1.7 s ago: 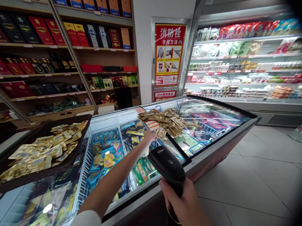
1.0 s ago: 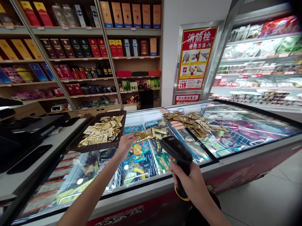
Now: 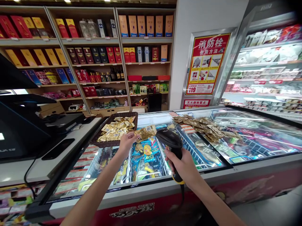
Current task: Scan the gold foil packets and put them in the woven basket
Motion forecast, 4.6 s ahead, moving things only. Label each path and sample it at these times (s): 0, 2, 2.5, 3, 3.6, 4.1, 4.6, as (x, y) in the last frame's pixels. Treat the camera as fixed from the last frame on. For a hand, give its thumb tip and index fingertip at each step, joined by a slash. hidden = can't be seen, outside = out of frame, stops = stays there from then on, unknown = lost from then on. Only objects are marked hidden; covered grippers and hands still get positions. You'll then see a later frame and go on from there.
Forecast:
black handheld barcode scanner: (170, 142) (220, 158) (210, 161) (194, 152) (175, 148) (175, 152) (185, 155)
gold foil packet: hidden (214, 134) (184, 141) (162, 135) (146, 130) (147, 139) (121, 115)
left hand: (142, 135)/(138, 135) (211, 135)/(215, 133) (186, 140)/(184, 138) (158, 138)/(153, 138) (143, 132)/(139, 132) (145, 140)/(142, 141) (130, 122)/(133, 126)
right hand: (164, 149)/(165, 152) (214, 159)/(212, 168) (204, 165)/(202, 175) (185, 158)/(184, 162) (168, 157)/(169, 162) (169, 160)/(169, 163) (177, 162)/(177, 167)

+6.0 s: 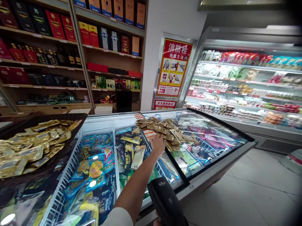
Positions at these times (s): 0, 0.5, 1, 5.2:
gold foil packet: hidden (154, 151) (81, 193) hidden
left hand: (166, 140)/(164, 137) (151, 161)/(153, 156) (72, 200)/(63, 192) (120, 195)/(118, 190)

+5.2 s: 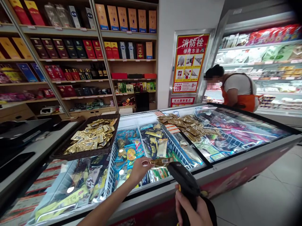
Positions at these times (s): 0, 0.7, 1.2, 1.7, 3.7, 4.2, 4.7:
black handheld barcode scanner: (184, 180) (160, 161) (152, 163) (165, 166) hidden hidden (179, 175)
gold foil packet: (161, 162) (129, 137) (123, 141) hidden hidden hidden hidden
gold foil packet: hidden hidden hidden hidden hidden (173, 132) (150, 143)
left hand: (155, 164)/(152, 162) (124, 140)/(121, 137) (118, 145)/(114, 143) (103, 135)/(99, 135) (182, 132)/(183, 130) (170, 136)/(171, 139) (148, 144)/(145, 145)
right hand: (176, 187)/(172, 188) (150, 173)/(153, 175) (142, 176)/(146, 176) (156, 179)/(159, 180) unknown

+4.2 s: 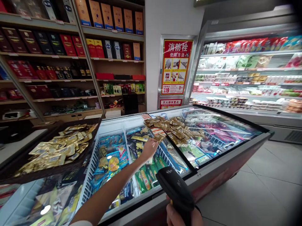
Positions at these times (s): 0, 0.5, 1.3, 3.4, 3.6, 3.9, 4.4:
black handheld barcode scanner: hidden (158, 197) (95, 183) hidden hidden hidden (164, 190)
gold foil packet: (159, 138) (133, 152) (72, 158) hidden hidden hidden hidden
gold foil packet: hidden hidden hidden (161, 124) (158, 133) (148, 149) (134, 158)
left hand: (156, 142)/(157, 146) (130, 153)/(127, 155) (57, 165)/(61, 163) (155, 132)/(157, 131) (153, 140)/(153, 139) (140, 154)/(140, 156) (129, 161)/(134, 157)

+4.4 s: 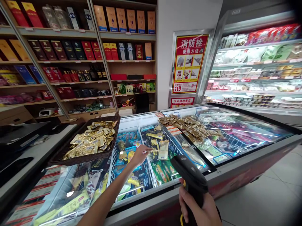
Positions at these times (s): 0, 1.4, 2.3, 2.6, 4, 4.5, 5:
black handheld barcode scanner: (190, 176) (162, 176) (141, 155) (136, 158) (185, 160) hidden hidden
gold foil packet: (152, 151) (138, 162) (114, 139) (110, 138) hidden hidden hidden
left hand: (148, 153)/(153, 150) (127, 161)/(130, 160) (106, 144)/(108, 139) (102, 145)/(104, 139) (160, 142)/(158, 144) (179, 128)/(180, 126) (164, 150)/(164, 146)
right hand: (181, 185)/(178, 188) (153, 188)/(155, 185) (129, 170)/(136, 173) (124, 173)/(132, 177) (176, 174)/(178, 177) unknown

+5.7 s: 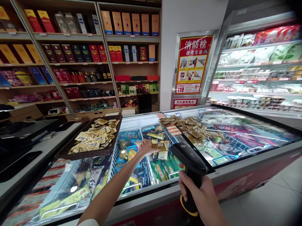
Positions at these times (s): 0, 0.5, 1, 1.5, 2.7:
black handheld barcode scanner: (189, 161) (179, 161) (143, 162) (139, 164) (157, 163)
gold foil packet: (159, 147) (143, 151) (112, 141) (110, 141) hidden
left hand: (159, 151)/(152, 146) (142, 154)/(141, 149) (109, 142)/(104, 141) (108, 142)/(101, 141) (143, 144)/(143, 149)
right hand: (178, 169)/(179, 173) (167, 172)/(169, 170) (131, 176)/(136, 179) (128, 179)/(134, 181) (149, 174)/(154, 180)

